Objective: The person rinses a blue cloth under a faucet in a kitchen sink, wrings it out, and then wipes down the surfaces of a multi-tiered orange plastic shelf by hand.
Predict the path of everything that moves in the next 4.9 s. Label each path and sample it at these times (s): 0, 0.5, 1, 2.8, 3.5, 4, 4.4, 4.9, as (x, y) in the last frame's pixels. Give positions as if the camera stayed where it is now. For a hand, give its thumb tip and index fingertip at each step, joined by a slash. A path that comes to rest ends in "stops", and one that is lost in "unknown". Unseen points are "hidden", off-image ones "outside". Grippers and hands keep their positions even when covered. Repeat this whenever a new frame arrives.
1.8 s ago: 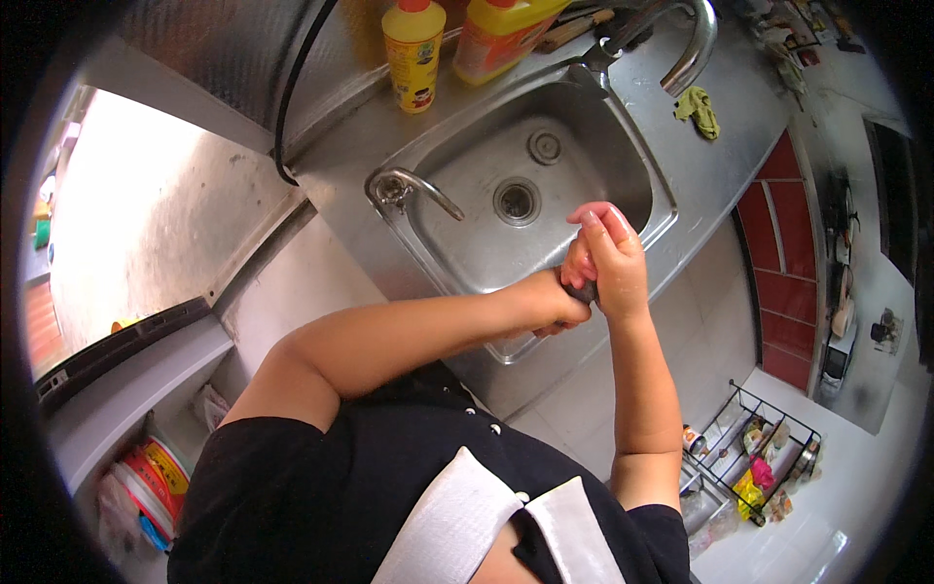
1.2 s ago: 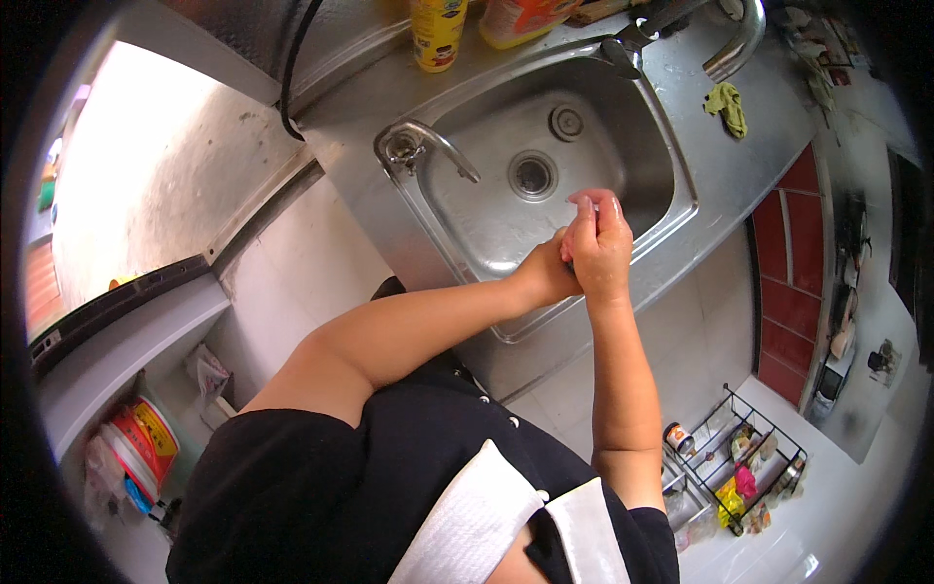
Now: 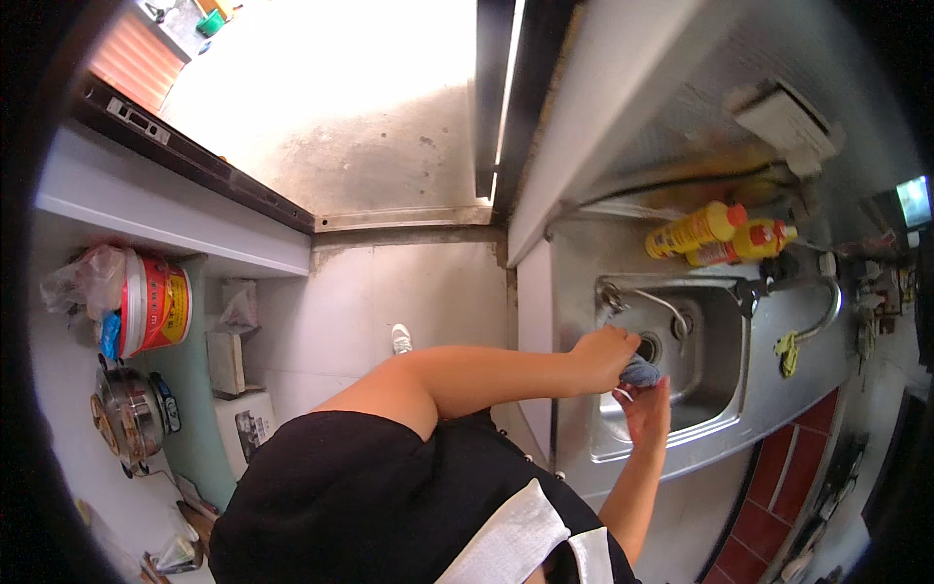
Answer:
blue-grey cloth: (639, 374) (414, 154) (364, 76) (306, 19) (200, 17) (184, 31) (162, 45) (161, 40)
left hand: (612, 372)/(625, 347) (397, 157)/(413, 167) (333, 61)/(335, 64) (244, 44)/(248, 47) (193, 22)/(200, 18) (178, 38)/(179, 33) (166, 38)/(169, 36) (154, 39)/(155, 37)
right hand: (657, 372)/(641, 364) (439, 143)/(445, 124) (387, 84)/(386, 66) (292, 12)/(296, 15) outside/(202, 3) (179, 27)/(178, 27) (172, 37)/(173, 41) (163, 42)/(160, 42)

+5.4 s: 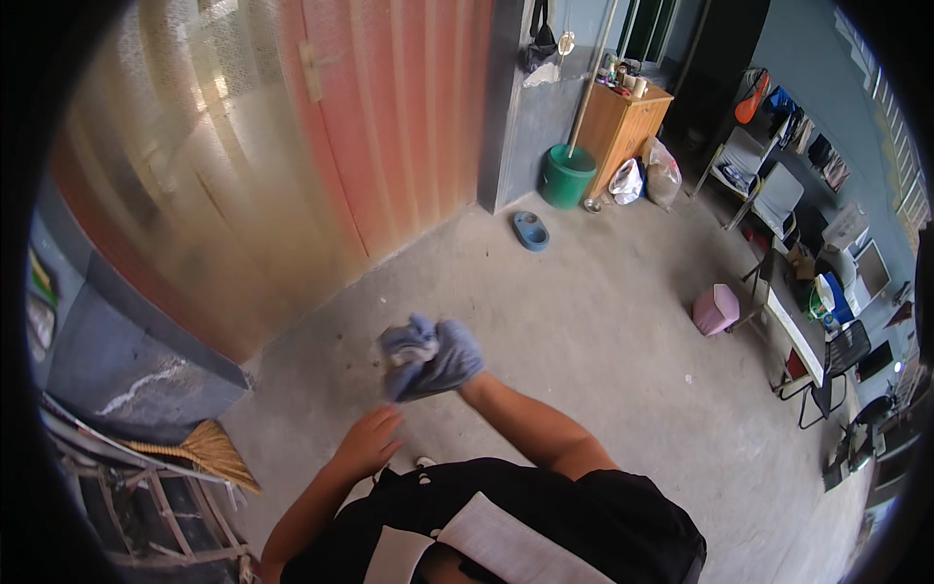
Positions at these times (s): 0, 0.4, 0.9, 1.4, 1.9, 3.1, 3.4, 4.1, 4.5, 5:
blue-grey cloth: (429, 358) (525, 370) (388, 230) (296, 160) (307, 166) (351, 159) (350, 132) (350, 102) (351, 92) (346, 82)
translucent plastic strip curtain: (285, 153) (285, 153) (276, 163) (235, 170) (178, 232) hidden hidden hidden hidden hidden
left hand: (400, 443)/(401, 415) (315, 364)/(316, 352) (281, 231)/(279, 220) (255, 179)/(255, 174) (209, 191)/(205, 187) (249, 189)/(249, 194) (245, 194)/(245, 200) (270, 130)/(271, 133) (275, 129)/(275, 132) (276, 112)/(276, 114)
right hand: (425, 333)/(427, 326) (516, 362)/(522, 363) (385, 214)/(373, 223) (289, 165)/(295, 162) (299, 165)/(305, 162) (340, 164)/(347, 164) (342, 135)/(348, 136) (342, 109)/(349, 110) (345, 93)/(348, 97) (340, 84)/(343, 87)

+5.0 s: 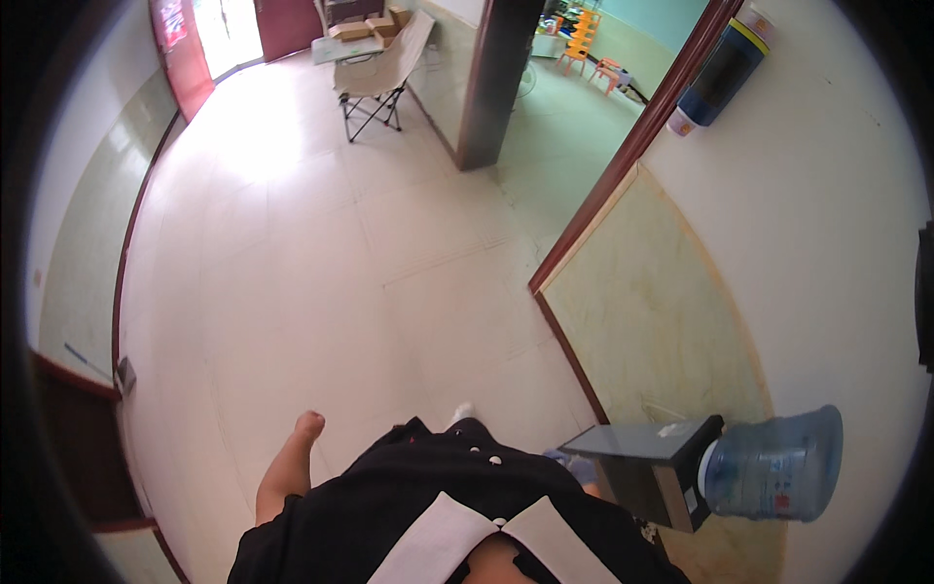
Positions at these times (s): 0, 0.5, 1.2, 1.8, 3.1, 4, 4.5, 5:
blue-grey cloth: (574, 467) (558, 312) (580, 191) (607, 137) (646, 110) (644, 76) (649, 85) (616, 57)
left hand: (311, 422)/(314, 427) (353, 337)/(350, 346) (425, 158)/(425, 163) (480, 154)/(476, 159) (575, 85)/(573, 87) (597, 68)/(596, 72) (604, 70)/(605, 72) (599, 59)/(600, 63)
right hand: (551, 458)/(553, 461) (547, 312)/(544, 311) (576, 184)/(574, 188) (612, 135)/(610, 135) (645, 108)/(643, 107) (643, 76)/(642, 75) (645, 85)/(645, 86) (613, 58)/(613, 59)

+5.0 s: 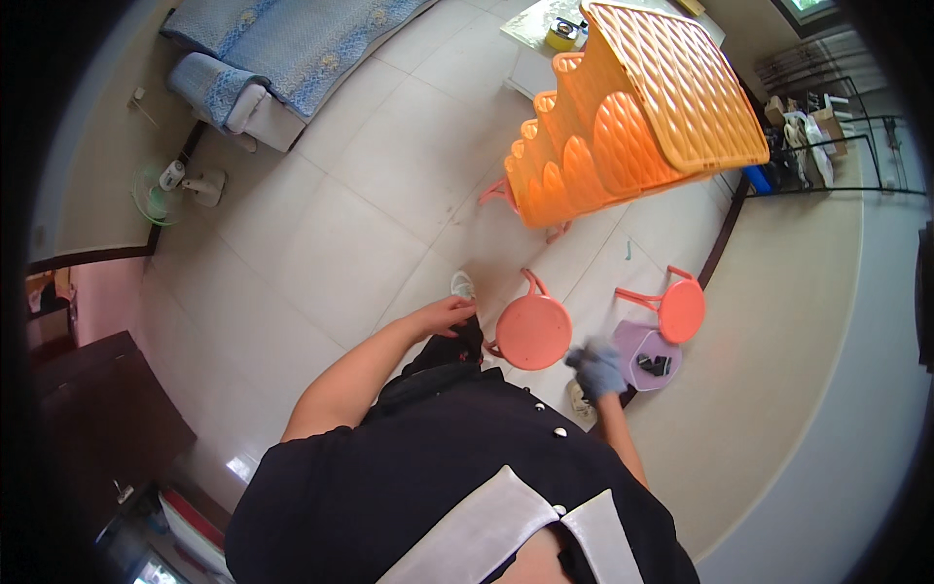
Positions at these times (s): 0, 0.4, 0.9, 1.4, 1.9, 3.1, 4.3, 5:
blue-grey cloth: (595, 368) (487, 256) (478, 252) (483, 197) (529, 226) (605, 132) (580, 169) (580, 148)
orange multi-tier plastic shelf: (620, 128) (620, 128) (620, 128) (620, 128) (620, 128) (599, 114) (623, 131) (619, 143)
left hand: (468, 308)/(466, 315) (465, 247)/(487, 251) (460, 233)/(482, 226) (451, 192)/(466, 183) (544, 250)/(543, 237) (606, 202)/(604, 201) (576, 182)/(583, 170) (588, 195)/(590, 184)
right hand: (573, 356)/(578, 360) (578, 327)/(585, 319) (645, 327)/(640, 333) (651, 211)/(649, 206) (601, 237)/(577, 240) (611, 136)/(602, 125) (601, 179)/(585, 168) (585, 148)/(566, 129)

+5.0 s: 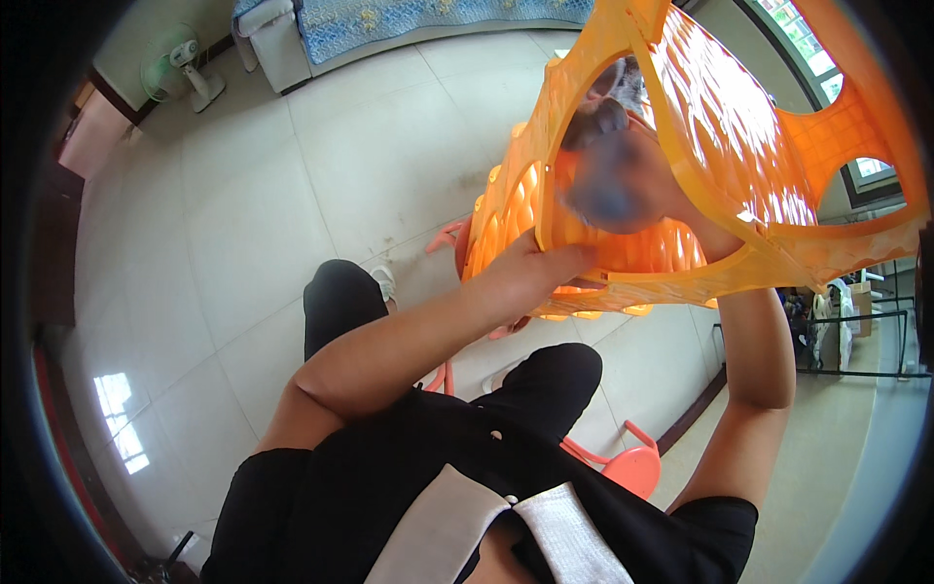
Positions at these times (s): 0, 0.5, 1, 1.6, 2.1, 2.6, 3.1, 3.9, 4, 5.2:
blue-grey cloth: (609, 168) (620, 164) (610, 176) (668, 190) (635, 175) (619, 207) (633, 184) (644, 192) (648, 191) (728, 301)
orange multi-tier plastic shelf: (679, 182) (664, 200) (655, 203) (688, 225) (679, 205) (673, 229) (672, 218) (675, 223) (678, 224) (655, 208)
left hand: (591, 252)/(600, 242) (596, 247)/(607, 232) (585, 248)/(599, 228) (594, 237)/(611, 216) (585, 235)/(599, 216) (574, 239)/(594, 228) (581, 232)/(600, 219) (585, 232)/(602, 226) (587, 231)/(604, 225) (580, 217)/(606, 205)
right hand: (616, 172)/(597, 124) (609, 107)/(592, 67) (613, 120)/(576, 86) (681, 199)/(656, 162) (651, 179)/(622, 143) (635, 153)/(610, 121) (643, 158)/(622, 128) (663, 205)/(644, 175) (663, 204)/(645, 175) (761, 307)/(749, 288)

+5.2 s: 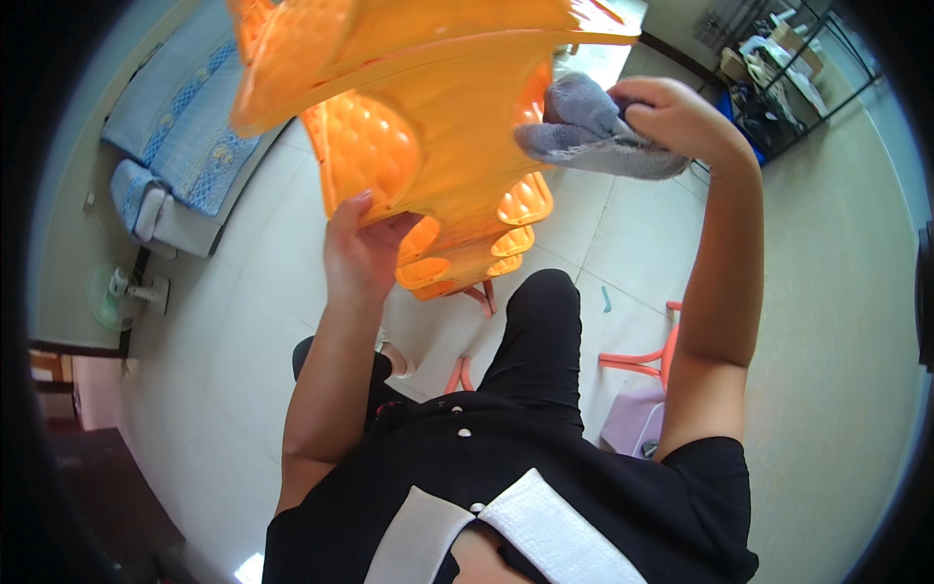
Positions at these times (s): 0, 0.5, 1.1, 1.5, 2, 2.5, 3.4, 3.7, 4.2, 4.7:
blue-grey cloth: (595, 131) (513, 97) (365, 145) (567, 137) (545, 152) (527, 225) (332, 296) (275, 245) (224, 278) (349, 183)
orange multi-tier plastic shelf: (438, 124) (420, 115) (416, 121) (433, 115) (429, 122) (446, 92) (437, 112) (448, 112) (440, 111) (455, 108)
left hand: (365, 194)/(390, 163) (360, 188)/(397, 166) (384, 191)/(410, 171) (387, 177)/(411, 157) (384, 177)/(416, 163) (398, 192)/(430, 187) (297, 284)/(299, 273) (230, 222)/(234, 228) (141, 226)/(162, 221) (322, 199)/(308, 140)
right hand: (631, 109)/(608, 103) (513, 131)/(494, 113) (430, 89)/(417, 86) (520, 106)/(493, 96) (552, 186)/(543, 137) (567, 190)/(573, 146) (476, 168)/(507, 128) (492, 168)/(521, 125) stops

